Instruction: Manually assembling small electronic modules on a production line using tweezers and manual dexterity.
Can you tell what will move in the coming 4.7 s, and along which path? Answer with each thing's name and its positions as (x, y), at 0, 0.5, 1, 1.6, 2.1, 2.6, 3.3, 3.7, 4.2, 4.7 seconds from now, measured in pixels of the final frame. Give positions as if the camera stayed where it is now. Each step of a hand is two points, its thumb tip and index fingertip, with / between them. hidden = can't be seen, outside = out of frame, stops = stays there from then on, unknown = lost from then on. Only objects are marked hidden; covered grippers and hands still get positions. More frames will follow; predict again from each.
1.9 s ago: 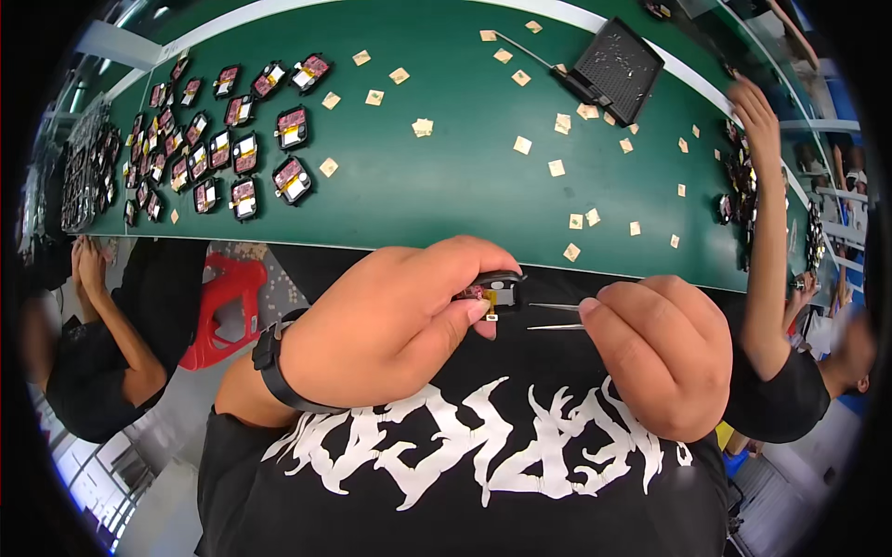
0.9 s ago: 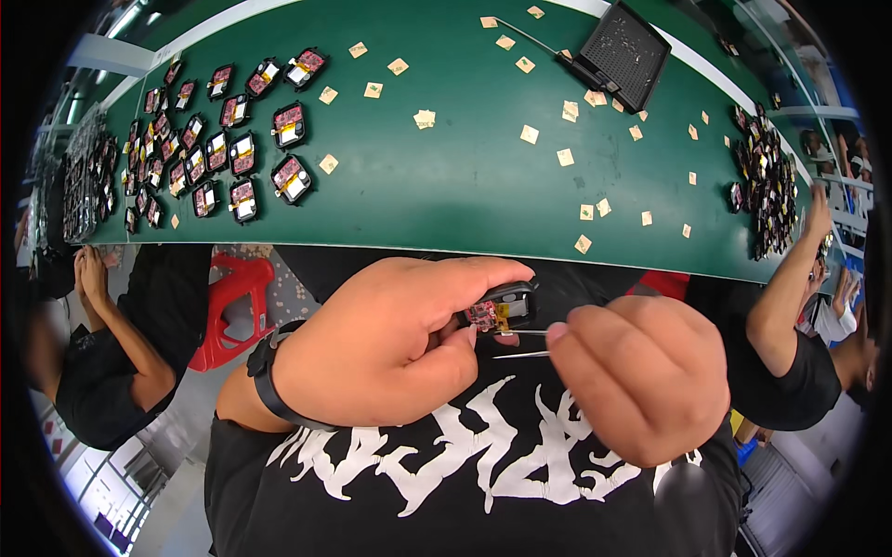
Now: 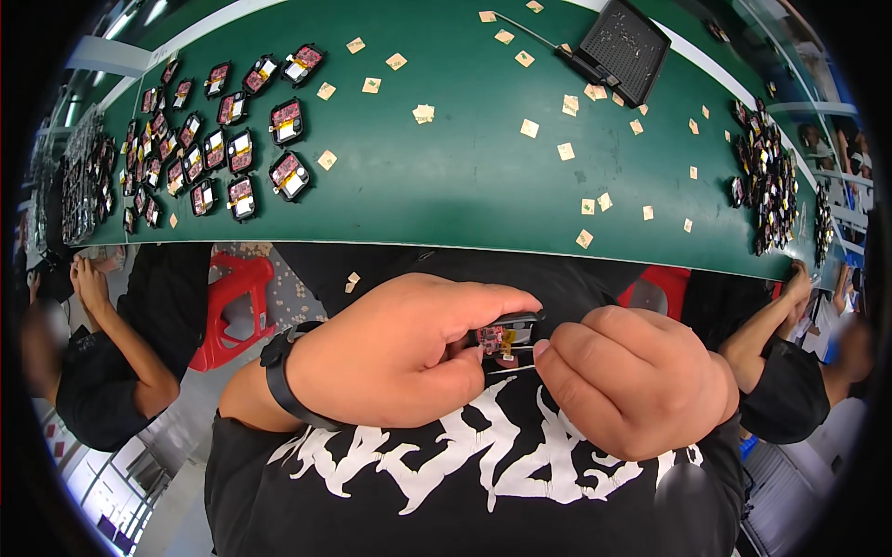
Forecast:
metal tweezers: (521, 358) (601, 268) hidden hidden hidden hidden (596, 220) (602, 234) stops
black module with red circuit board: (503, 338) (454, 274) (234, 156) (234, 114) (260, 107) stops
black module with red circuit board: (739, 191) (739, 191) (739, 191) (734, 193) (741, 186) (576, 210) (560, 198) (544, 204) (543, 217) (534, 215)
left hand: (464, 351)/(540, 303) (436, 288)/(467, 247) (237, 160)/(230, 147) (239, 116)/(224, 104) (494, 198)/(501, 175) (544, 204)/(553, 171) (536, 217)/(533, 190) (529, 214)/(523, 195) (535, 221)/(536, 193) (525, 219)/(532, 193)
right hand: (572, 379)/(566, 352) (635, 286)/(634, 263) (733, 223)/(755, 224) (707, 192)/(723, 185) (721, 189)/(720, 184) (618, 228)/(621, 191) (558, 229)/(587, 237) (566, 258)/(587, 228) (565, 235)/(569, 218) (560, 242)/(561, 226)

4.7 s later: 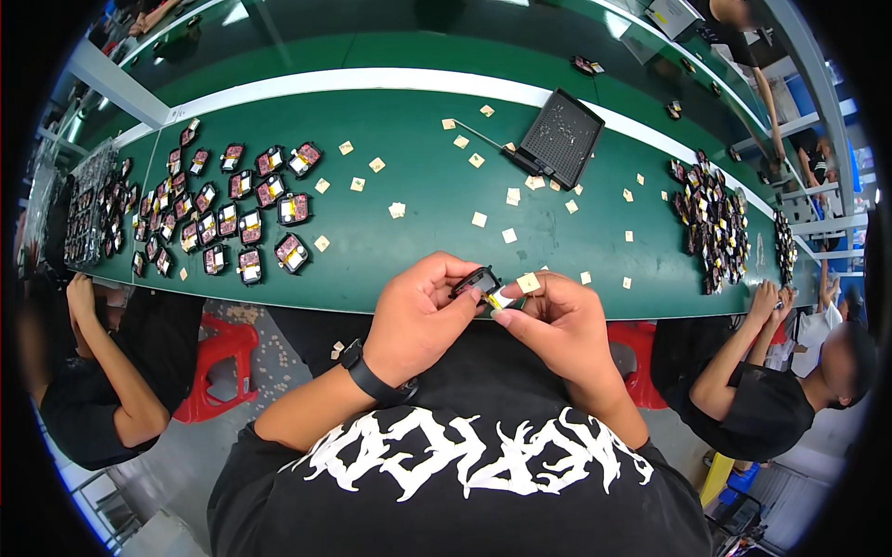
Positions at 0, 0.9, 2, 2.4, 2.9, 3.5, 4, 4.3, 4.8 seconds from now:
black module with red circuit board: (477, 287) (481, 291) (475, 306) (469, 322) (438, 313) (339, 250) (331, 243) stops
black module with yellow-taped battery: hidden hidden hidden hidden (633, 83) (633, 83) (624, 86) (657, 117) (733, 297)
small square of backing paper: (528, 283) (518, 297) (531, 282) (542, 305) (487, 303) hidden hidden hidden hidden
left hand: (475, 291)/(481, 271) (478, 309)/(488, 285) (477, 322)/(486, 305) (447, 337)/(481, 295) (435, 329)/(451, 286) (339, 261)/(329, 248) (346, 255)/(335, 225) (392, 276)/(390, 242) (445, 280)/(455, 256)
right hand: (504, 308)/(504, 295) (501, 302)/(498, 289) (489, 301)/(494, 311) (490, 315)/(490, 319) (456, 317)/(471, 312) (618, 121)/(634, 118) (611, 93)/(636, 80) (642, 127)/(667, 118) (724, 292)/(738, 305)

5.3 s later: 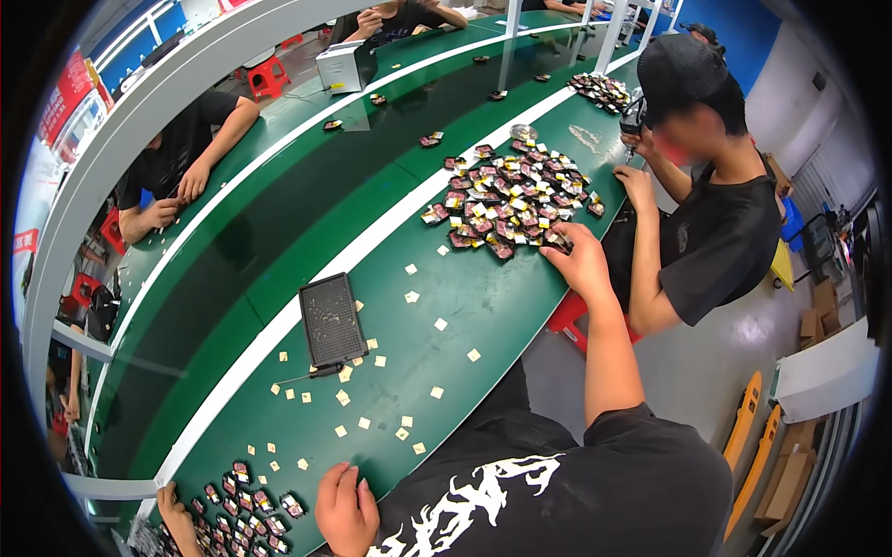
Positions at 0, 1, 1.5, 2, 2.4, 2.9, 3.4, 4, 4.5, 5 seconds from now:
black module with red circuit board: (557, 240) (387, 435) (383, 447) (378, 448) (383, 449) stops
black module with red circuit board: hidden (393, 447) (389, 461) (363, 450) stops
left hand: (363, 485)/(351, 466) (366, 469)/(358, 452) (372, 472)/(360, 445) (366, 472)/(356, 452) (373, 471)/(361, 452) (373, 470)/(362, 455) stops
right hand: (545, 253)/(558, 230) (392, 462)/(382, 442) (388, 469)/(373, 458) (391, 443)/(421, 451) (388, 451)/(409, 458) (391, 473)/(397, 464) (390, 469)/(399, 461) stops

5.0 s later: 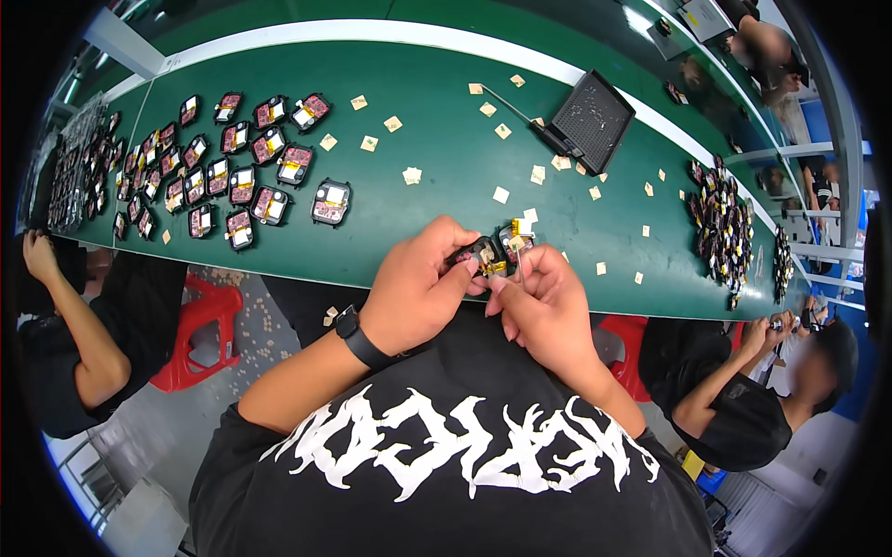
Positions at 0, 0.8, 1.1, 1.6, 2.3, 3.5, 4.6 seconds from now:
metal tweezers: (516, 276) (528, 251) (524, 273) (527, 265) (531, 255) hidden (515, 362)
black module with red circuit board: (477, 258) (475, 256) (473, 256) (473, 255) (477, 259) (503, 321) (504, 330)
left hand: (469, 263)/(474, 243) (470, 267)/(474, 243) (472, 267)/(472, 242) (466, 265)/(466, 247) (465, 274)/(476, 253) (468, 348)/(507, 281) (477, 323)/(508, 292)
right hand: (497, 280)/(520, 278) (503, 264)/(504, 253) (498, 281)/(497, 261) (496, 272)/(500, 262) (490, 259)/(494, 242) (551, 357)/(589, 346) (549, 360)/(557, 343)

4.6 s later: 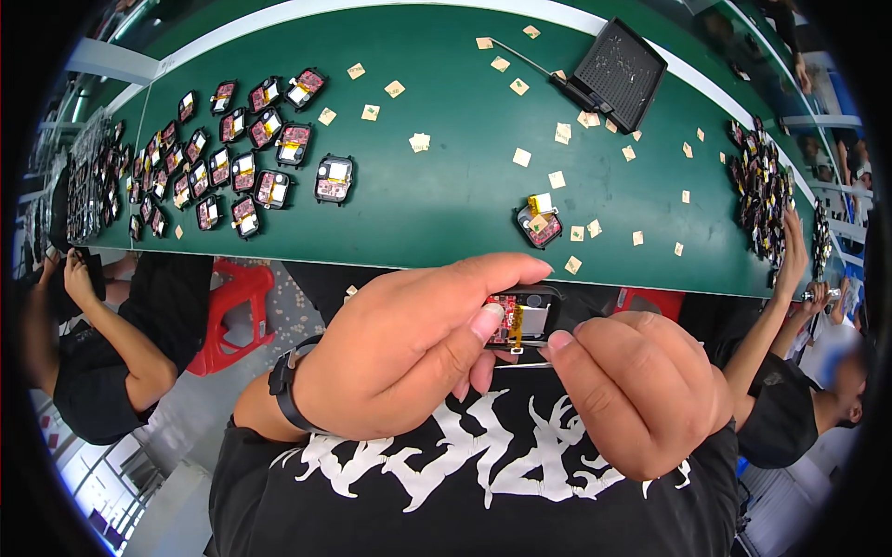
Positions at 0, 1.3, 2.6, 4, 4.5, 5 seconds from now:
metal tweezers: (532, 354) (530, 354) hidden (545, 248) (543, 253) (542, 261)
black module with red circuit board: (520, 317) (501, 312) (336, 122) stops
black module with red circuit board: (538, 223) (538, 223) (575, 229) (495, 212) (480, 240) (481, 250)
small square of backing paper: (538, 223) (538, 223) hidden hidden (469, 245) (465, 255)
left hand: (486, 311)/(527, 271) (486, 325)/(512, 272) (324, 125)/(315, 118) (476, 226)/(488, 196) (478, 260)/(494, 236) (473, 265)/(486, 238)
right hand: (573, 351)/(581, 335) (566, 353)/(572, 343) (554, 240)/(587, 212) (515, 246)/(538, 245) (506, 261)/(536, 252) (507, 274)/(541, 266)

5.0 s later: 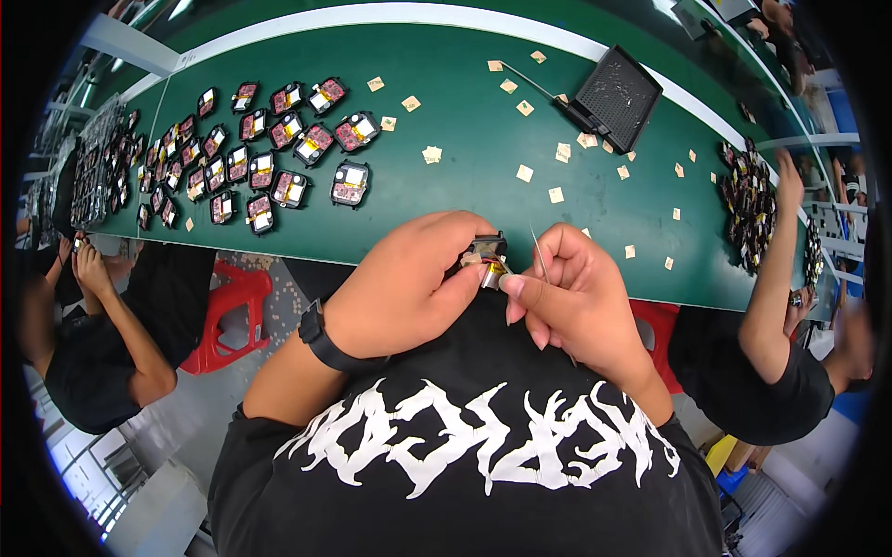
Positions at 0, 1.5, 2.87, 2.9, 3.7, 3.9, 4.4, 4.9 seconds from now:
metal tweezers: (541, 267) (543, 275) (561, 275) (558, 276) hidden hidden hidden hidden
black module with red circuit board: (485, 256) (497, 264) (487, 261) (487, 261) (495, 271) (495, 272) (442, 266) (311, 235)
small square of backing paper: (471, 259) (522, 256) (546, 254) (542, 253) (522, 265) (547, 249) (481, 224) (507, 170)
left hand: (477, 269)/(490, 245) (486, 285)/(512, 233) (476, 276)/(497, 253) (476, 275)/(495, 254) (480, 289)/(501, 261) (488, 296)/(502, 263) (447, 276)/(454, 263) (299, 252)/(313, 207)
right hand: (508, 279)/(540, 272) (507, 281)/(503, 264) (515, 273)/(518, 250) (515, 273)/(518, 250) (501, 288)/(503, 269) (501, 280)/(512, 264) (482, 263)/(488, 253) (509, 198)/(517, 195)

